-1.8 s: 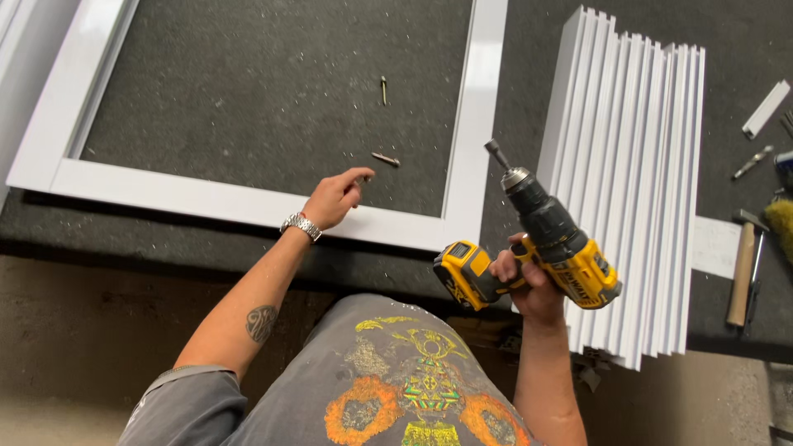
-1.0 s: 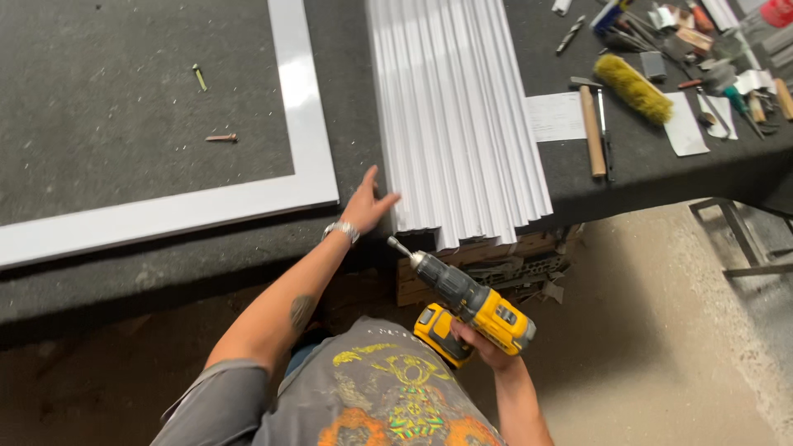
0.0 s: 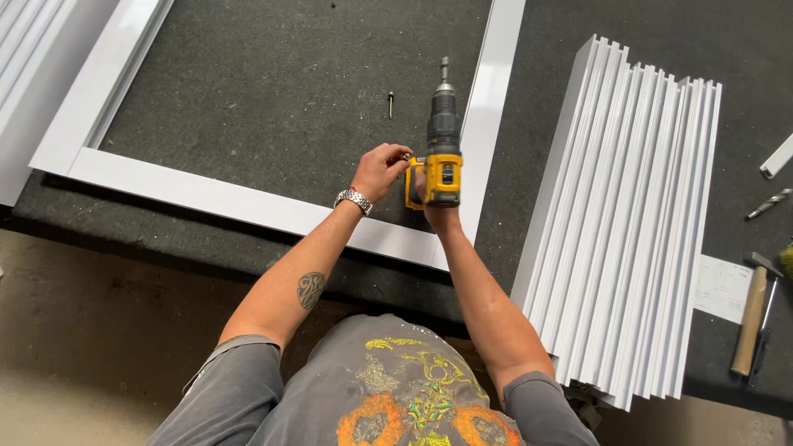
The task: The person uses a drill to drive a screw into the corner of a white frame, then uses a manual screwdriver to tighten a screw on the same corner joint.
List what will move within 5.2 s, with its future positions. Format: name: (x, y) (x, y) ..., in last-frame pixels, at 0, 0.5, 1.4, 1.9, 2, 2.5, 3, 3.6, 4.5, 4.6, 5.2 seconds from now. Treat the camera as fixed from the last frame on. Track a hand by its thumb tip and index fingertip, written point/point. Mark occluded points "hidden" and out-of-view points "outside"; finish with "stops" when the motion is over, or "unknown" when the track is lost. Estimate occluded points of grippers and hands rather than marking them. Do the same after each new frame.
yellow and black cordless drill: (441, 167) (434, 161) (457, 174) stops
stack of short white ribbed profiles: (622, 223) (622, 223) (618, 226) (645, 214) (656, 205) (711, 148) (733, 119) (761, 98) outside outside outside
white paper sheet with writing: (724, 290) (724, 290) (724, 290) (724, 290) (742, 287) (781, 277) outside outside stops
left hand: (409, 164)/(412, 152) (402, 184)/(401, 174) (565, 276)/(540, 230) (594, 264)/(568, 215) (607, 250)/(581, 203) (666, 186)/(641, 144) (703, 127)/(679, 89) (726, 98)/(702, 64) (747, 170)/(766, 148) (750, 167)/(769, 144) (763, 162)/(777, 139)
right hand: (417, 174)/(420, 175) (415, 182)/(422, 166) (643, 334)/(689, 329) (684, 320)/(719, 314) (696, 306)/(730, 300) (743, 220)/(776, 218) (778, 156)/outside outside (780, 144)/(789, 138) (784, 141)/(792, 135) outside

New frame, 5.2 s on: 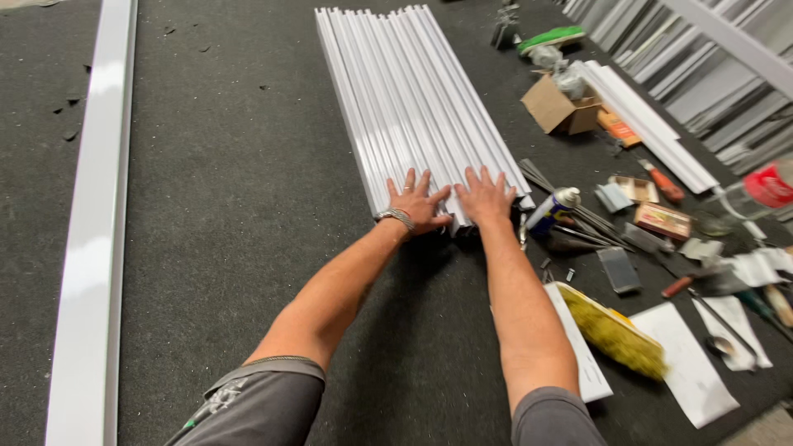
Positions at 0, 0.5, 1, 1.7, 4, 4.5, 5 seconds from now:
stack of short white ribbed profiles: (413, 109) (439, 175) stops
wooden-handled hammer: (556, 422) (556, 422) (600, 399) (631, 400) hidden hidden hidden
left hand: (450, 221)/(450, 189) (400, 438)/(406, 405) outside outside outside outside outside
right hand: (457, 184)/(466, 169) outside (598, 425)/(632, 411) outside/(575, 445) outside outside outside

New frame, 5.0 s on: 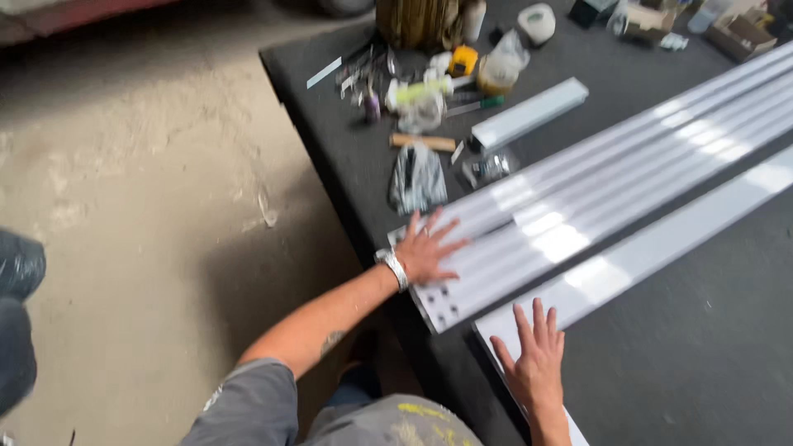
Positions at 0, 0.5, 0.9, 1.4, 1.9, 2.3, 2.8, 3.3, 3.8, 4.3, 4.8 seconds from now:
black-handled manual screwdriver: (440, 201) (440, 201) (440, 201) (440, 201) (453, 187) (469, 182) (517, 265) outside outside outside outside
left hand: (460, 275)/(470, 238) (441, 255)/(459, 228) (441, 254)/(458, 230) (434, 232)/(446, 221) (437, 194)/(434, 196) (452, 163)/(459, 163) (524, 253)/(536, 255) outside outside outside outside
right hand: (493, 336)/(514, 301) (443, 261)/(466, 237) (439, 257)/(465, 235) (430, 263)/(462, 244) (440, 248)/(462, 233) (463, 205)/(477, 184) (503, 275)/(492, 270) outside outside outside outside

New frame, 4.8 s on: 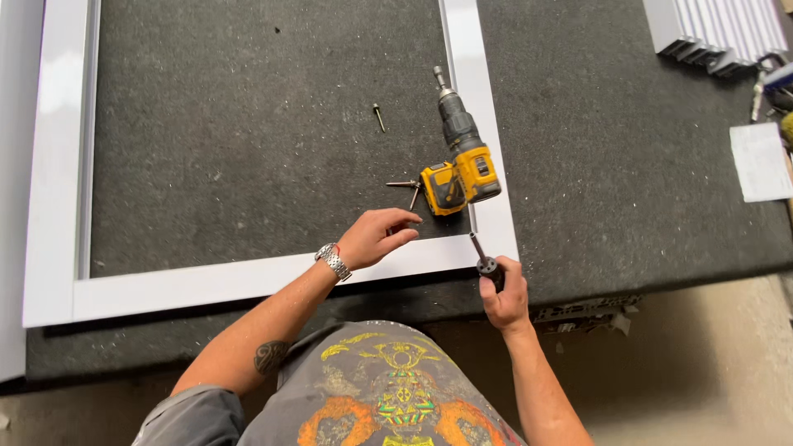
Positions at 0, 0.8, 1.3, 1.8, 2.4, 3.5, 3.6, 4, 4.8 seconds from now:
yellow and black cordless drill: (465, 164) (465, 164) (465, 164) (458, 156) (601, 267) (671, 327) (650, 310) (617, 276) (621, 274)
long metal screw: (414, 197) (414, 197) (414, 197) (417, 192) (442, 232) (595, 337) (576, 316) (534, 264) (528, 261)
black-handled manual screwdriver: (488, 264) (594, 96) (575, 122) (574, 137) stops
left hand: (416, 233)/(422, 218) (498, 203)/(501, 184) (406, 188)/(406, 186) (415, 202)/(408, 199) (439, 237)/(443, 228) (598, 340)/(584, 335) (577, 318)/(568, 319) (565, 284)/(548, 257) (542, 267)/(518, 243)
right hand: (483, 277)/(492, 260) (592, 103)/(599, 106) (563, 131)/(590, 117) (433, 176)/(437, 167) (585, 290)/(561, 258) (675, 343)/(648, 330) (656, 324)/(633, 316) (630, 273)/(603, 285) (629, 264)/(607, 280)

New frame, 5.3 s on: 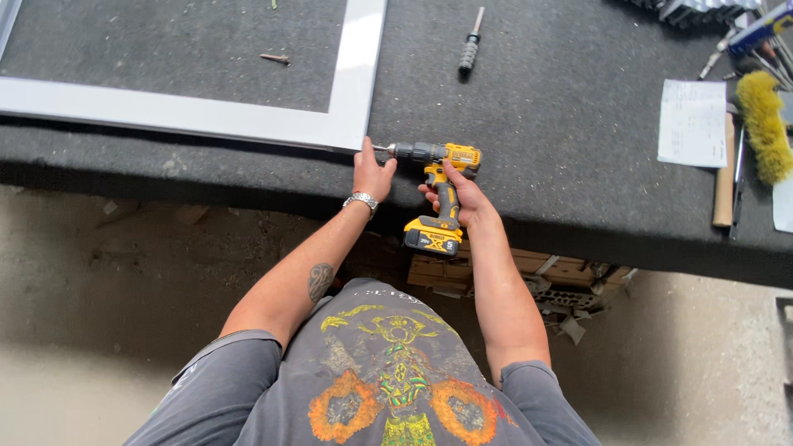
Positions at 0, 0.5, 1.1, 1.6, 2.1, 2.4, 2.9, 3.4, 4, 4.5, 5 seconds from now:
yellow and black cordless drill: (444, 176) (439, 175) (434, 167) (439, 170) (433, 172) (424, 178) (425, 204) (422, 231) (420, 222) (433, 224) (439, 229)
long white frame rail: (357, 62) (357, 62) (357, 62) (357, 62) (357, 62) (344, 53) (344, 71) (335, 92) (323, 84) (337, 94) (357, 57)
left hand: (395, 163)/(367, 138) (375, 165)/(369, 153) (347, 155)/(348, 149) (345, 151)/(347, 147) (344, 150)/(347, 150) (342, 148)/(347, 151) (347, 172)/(350, 180) (341, 206)/(346, 206) (335, 210)/(342, 205) (343, 209)/(344, 201) (350, 199)/(347, 191)
right hand: (444, 160)/(429, 182) (439, 158)/(425, 180) (439, 154)/(423, 179) (440, 156)/(427, 181) (424, 159)/(438, 184) (413, 169)/(429, 200) (413, 201)/(424, 232) (408, 229)/(423, 254) (409, 225)/(425, 245) (419, 224)/(432, 240) (424, 227)/(437, 238)

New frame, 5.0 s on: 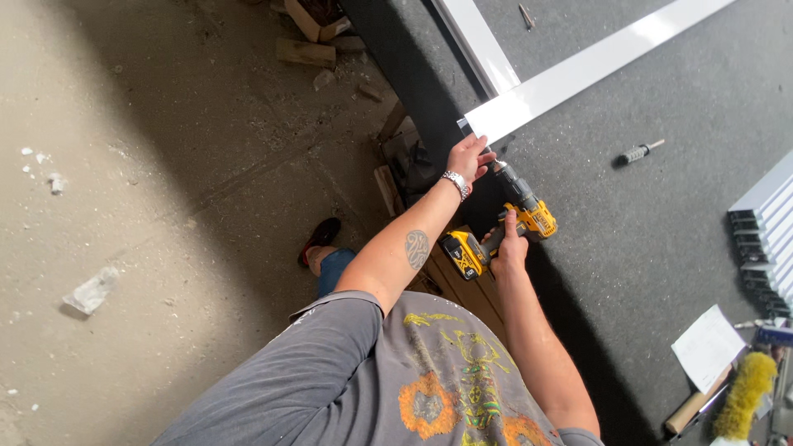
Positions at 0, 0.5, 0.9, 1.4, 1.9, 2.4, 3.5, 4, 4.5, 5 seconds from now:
yellow and black cordless drill: (518, 221) (523, 223) (523, 225) (517, 220) (510, 220) (501, 215) (515, 203) stops
long white frame rail: (607, 56) (624, 58) (635, 57) (639, 39) (618, 42) (586, 64) (573, 68) (571, 65) stops
left hand: (486, 136)/(481, 132) (491, 138)/(483, 134) (493, 144)/(485, 136) (488, 140)/(480, 134) (481, 139)/(477, 135) (474, 130)/(471, 130) (454, 105)/(453, 108) (462, 101)/(460, 88) (463, 81)/(458, 78) (474, 101)/(465, 99)
right hand: (511, 207)/(503, 227) (517, 212)/(512, 230) (516, 214)/(506, 233) (512, 212)/(502, 230) (502, 211)/(495, 226) (490, 206)/(485, 213) (503, 195)/(499, 205) stops

